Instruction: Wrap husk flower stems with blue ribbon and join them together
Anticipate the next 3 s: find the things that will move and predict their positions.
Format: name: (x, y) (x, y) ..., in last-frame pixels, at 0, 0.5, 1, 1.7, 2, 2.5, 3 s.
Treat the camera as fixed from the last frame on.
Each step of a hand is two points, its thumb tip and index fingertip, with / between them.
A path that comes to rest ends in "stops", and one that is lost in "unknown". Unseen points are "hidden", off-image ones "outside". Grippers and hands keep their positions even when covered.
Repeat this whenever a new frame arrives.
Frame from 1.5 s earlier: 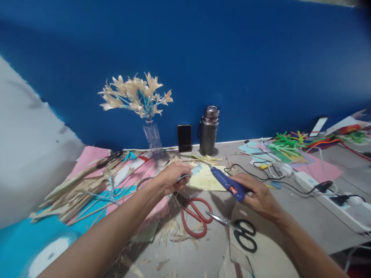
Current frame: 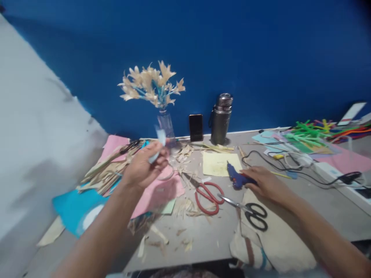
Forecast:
light blue ribbon strip: (160, 141) (135, 182) (156, 186) (166, 180) (169, 184) stops
thin husk flower stem: hidden hidden (181, 177) (174, 170) stops
left hand: (167, 150)/(167, 150) (142, 183)/(142, 182) (161, 184)/(160, 181) (171, 176)/(169, 175) stops
right hand: (246, 182)/(239, 173) (204, 162)/(205, 166) (187, 181)/(188, 184) (175, 174)/(177, 174) (174, 173)/(178, 172) (173, 175)/(178, 175) (173, 177)/(177, 176)

